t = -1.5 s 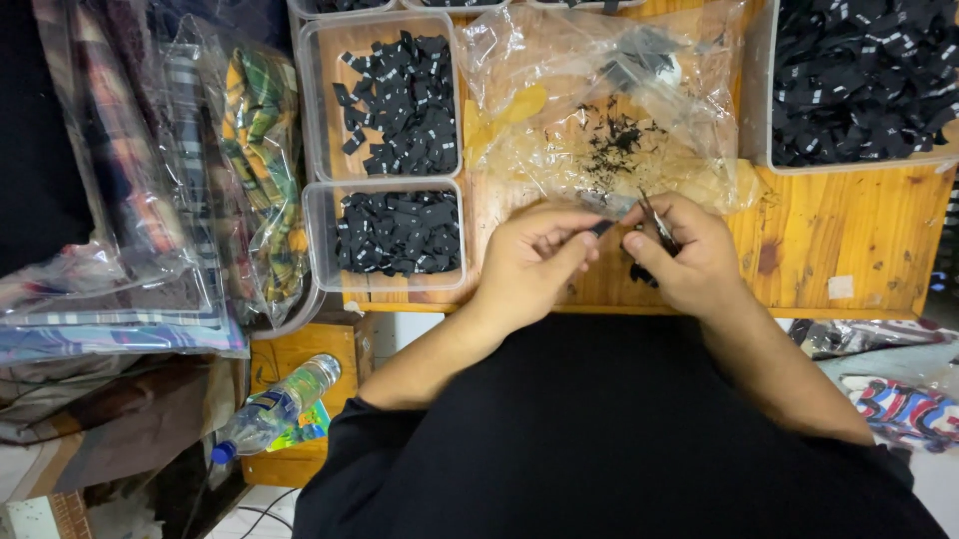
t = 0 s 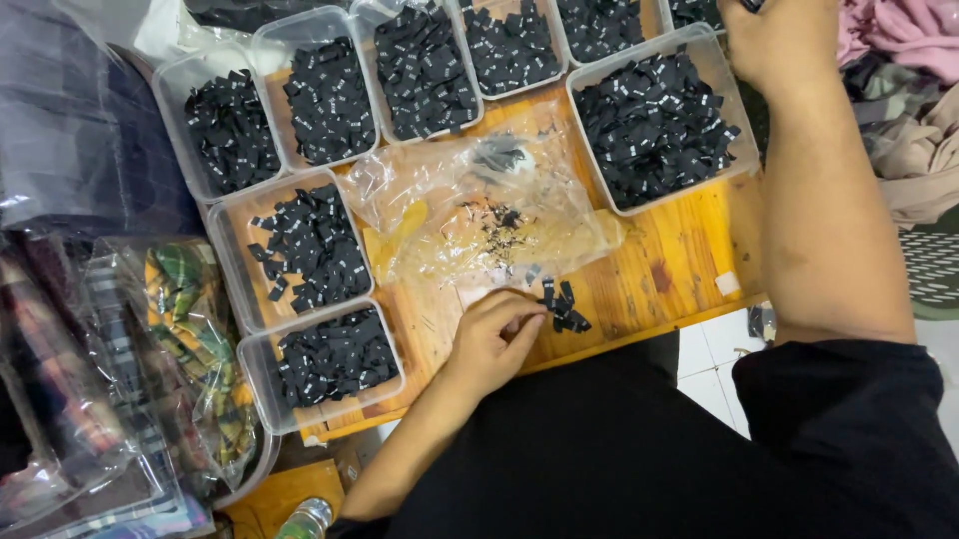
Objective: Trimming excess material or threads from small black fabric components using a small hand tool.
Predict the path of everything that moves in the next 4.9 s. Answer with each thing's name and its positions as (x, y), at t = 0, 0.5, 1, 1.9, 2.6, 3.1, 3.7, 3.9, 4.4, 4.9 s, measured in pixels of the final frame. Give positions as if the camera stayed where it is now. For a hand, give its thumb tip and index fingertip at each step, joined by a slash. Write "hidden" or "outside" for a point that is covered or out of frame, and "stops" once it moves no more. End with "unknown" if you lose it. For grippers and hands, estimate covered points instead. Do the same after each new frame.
black metal thread snips: hidden (748, 115) (609, 266) (566, 288) (558, 272) (553, 276) (523, 282) (514, 287) (514, 294) (515, 295)
small black fabric label: hidden hidden hidden (522, 299) (504, 287) (506, 290) (497, 285) (497, 288) (500, 295) (500, 297)
left hand: (543, 316)/(547, 310) (531, 309)/(534, 299) (537, 313)/(541, 311) (517, 303)/(518, 285) (502, 293)/(501, 277) (505, 293)/(501, 278) (492, 291)/(496, 283) (494, 296)/(497, 289) (497, 303)/(499, 294) (496, 304)/(498, 295)

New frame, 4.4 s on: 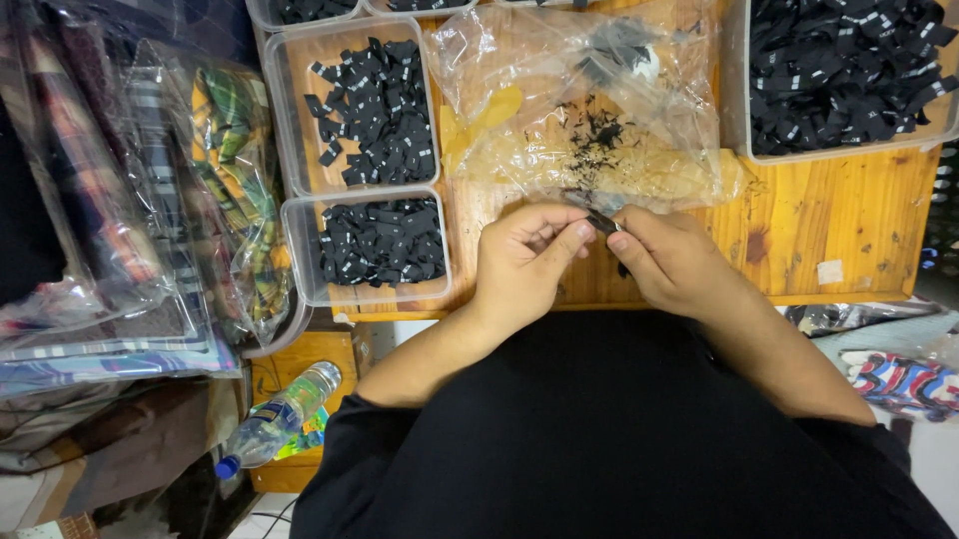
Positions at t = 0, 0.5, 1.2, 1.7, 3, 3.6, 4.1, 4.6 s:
black metal thread snips: (598, 219) (598, 220) (598, 214) (596, 212) (659, 212) (662, 212) (683, 220) (678, 216)
small black fabric label: (587, 217) (588, 219) (587, 212) (586, 210) (544, 227) hidden hidden hidden
left hand: (581, 225)/(586, 215) (581, 225)/(586, 216) (584, 217)/(589, 213) (585, 212)/(591, 211) (538, 231)/(541, 215) (402, 201)/(392, 180) (606, 261)/(617, 250) (612, 248)/(616, 247)
right hand: (615, 230)/(611, 246) (615, 231)/(615, 251) (612, 224)/(615, 246) (610, 225)/(613, 243) (633, 210)/(626, 200) (631, 214)/(628, 205) (649, 216)/(648, 208) (645, 213)/(643, 205)

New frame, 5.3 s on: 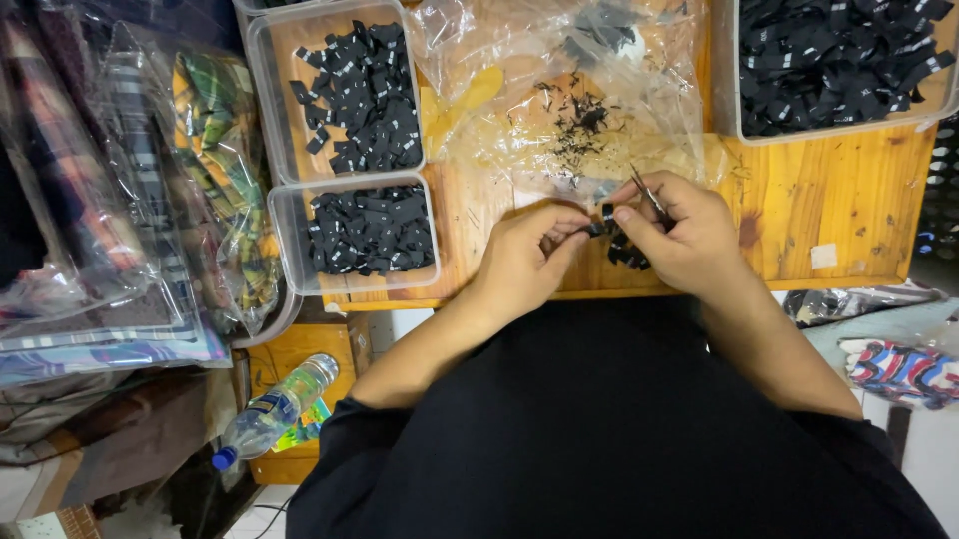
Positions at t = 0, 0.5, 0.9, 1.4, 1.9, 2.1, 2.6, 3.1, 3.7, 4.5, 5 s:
black metal thread snips: (652, 201) (635, 208) (624, 208) (580, 193) (572, 197) (571, 196) (572, 196) (572, 192) (570, 191) (620, 167) (632, 174)
small black fabric label: (595, 229) (589, 219) (589, 213) (558, 184) (554, 188) (555, 188) (557, 189) (559, 187) (558, 186) (571, 189) (570, 184)
left hand: (587, 235)/(590, 222) (586, 229)/(587, 215) (586, 222)/(586, 208) (552, 186)/(556, 178) (549, 193)/(554, 187) (551, 193)/(554, 184) (553, 195)/(558, 188) (556, 193)/(559, 189) (555, 190)/(560, 189) (561, 185)/(570, 173) (553, 189)/(558, 145)
right hand: (620, 206)/(619, 196) (602, 223)/(604, 206) (597, 219)/(598, 216) (602, 209)/(581, 231) (584, 208)/(579, 221) (583, 208)/(578, 223) (584, 204)/(577, 221) (586, 201)/(580, 220) (582, 201)/(580, 218) (611, 176)/(588, 184) (586, 193)/(585, 181)

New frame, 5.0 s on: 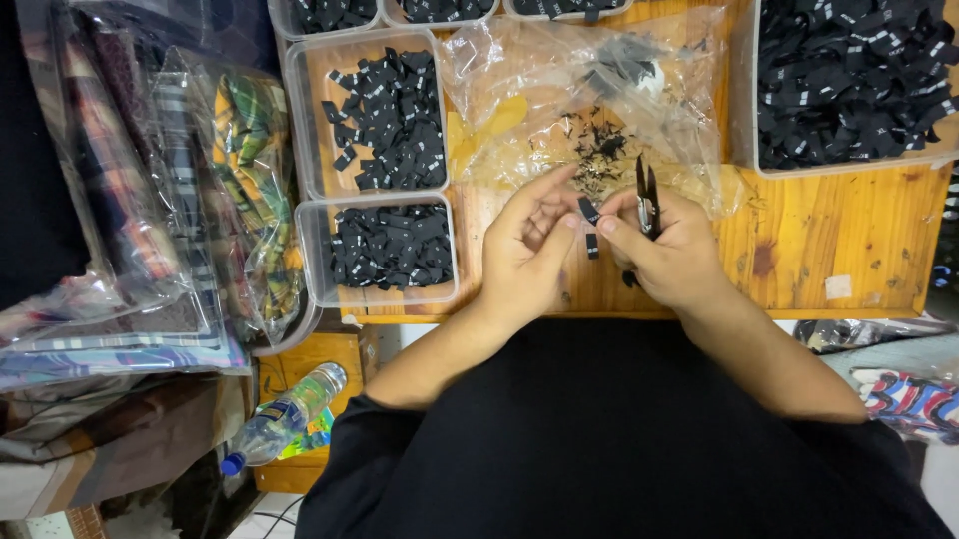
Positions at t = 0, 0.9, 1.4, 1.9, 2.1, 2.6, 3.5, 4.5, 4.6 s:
black metal thread snips: (647, 202) (645, 210) (611, 221) (596, 228) (594, 228) (593, 228) (592, 228) (634, 197) (639, 200)
left hand: (570, 214)/(577, 173) (575, 219)/(576, 205) (578, 223)/(584, 212) (577, 227)/(582, 222) (578, 226)/(582, 223) (574, 224)/(579, 221) (579, 229)/(582, 227) (542, 214)/(569, 200) (537, 216)/(566, 202)
right hand: (602, 218)/(601, 208) (602, 219)/(600, 210) (621, 230)/(592, 235) (605, 238)/(596, 252) (607, 239)/(601, 255) (604, 240)/(600, 256) (601, 239)/(600, 254) (646, 202)/(621, 233) (651, 205)/(624, 234)

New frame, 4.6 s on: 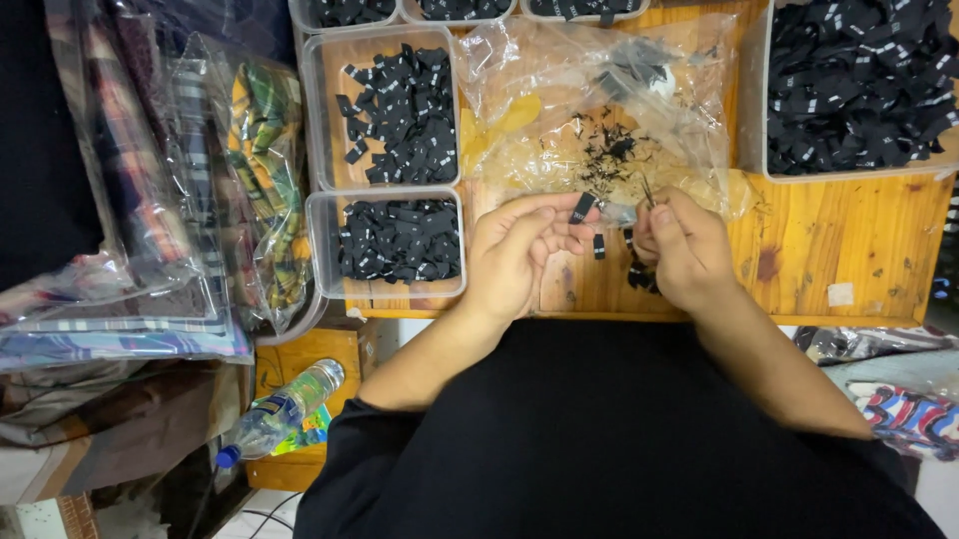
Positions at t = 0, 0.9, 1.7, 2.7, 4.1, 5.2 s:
black metal thread snips: (650, 199) hidden outside (771, 257) (705, 240) (622, 222)
small black fabric label: (583, 208) hidden (577, 59) hidden hidden hidden
small black fabric label: (599, 246) (599, 246) (599, 246) (607, 236) (640, 248) (611, 209)
left hand: (550, 211)/(579, 198) (531, 204)/(535, 200) (562, 74)/(571, 36) (613, 266)/(613, 255) (640, 257)/(644, 213) (600, 210)/(609, 202)
right hand: (662, 204)/(634, 233) outside (884, 415)/(950, 345) (710, 242)/(746, 255) (649, 243)/(649, 234) (637, 237)/(628, 253)

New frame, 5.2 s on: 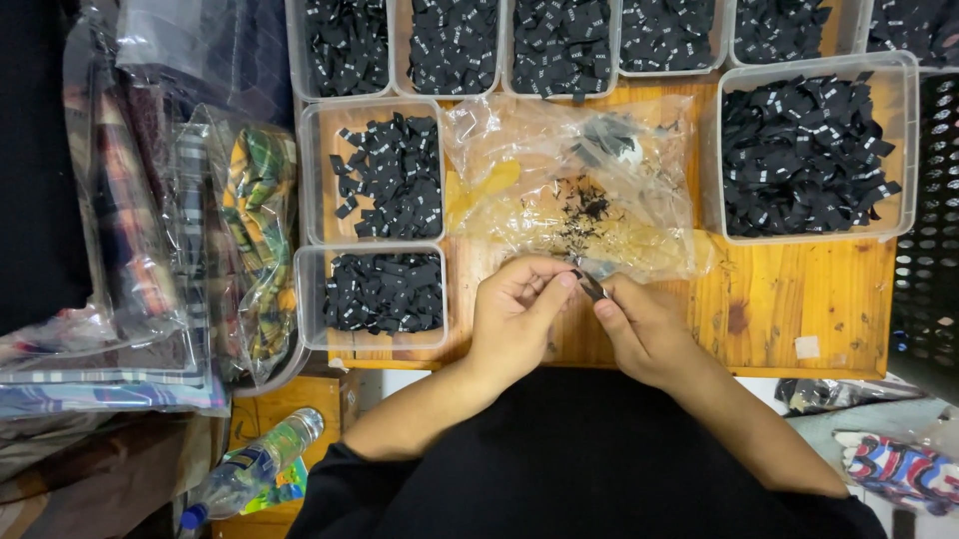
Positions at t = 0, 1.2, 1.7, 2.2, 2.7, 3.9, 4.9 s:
black metal thread snips: (589, 283) (583, 283) (585, 286) (588, 288) (592, 291) (643, 261) (632, 344)
small black fabric label: (577, 273) (573, 280) (576, 283) (581, 286) (585, 289) (573, 265) (594, 297)
left hand: (566, 275)/(574, 267) (570, 284)/(576, 282) (568, 284)/(577, 282) (571, 286)/(580, 284) (575, 291)/(585, 290) (551, 265)/(578, 255) (587, 297)/(589, 282)
right hand: (603, 297)/(596, 312) (595, 293)/(592, 313) (593, 295)/(593, 314) (597, 296)/(597, 315) (596, 296)/(598, 313) (648, 266)/(620, 286) (608, 301)/(598, 300)

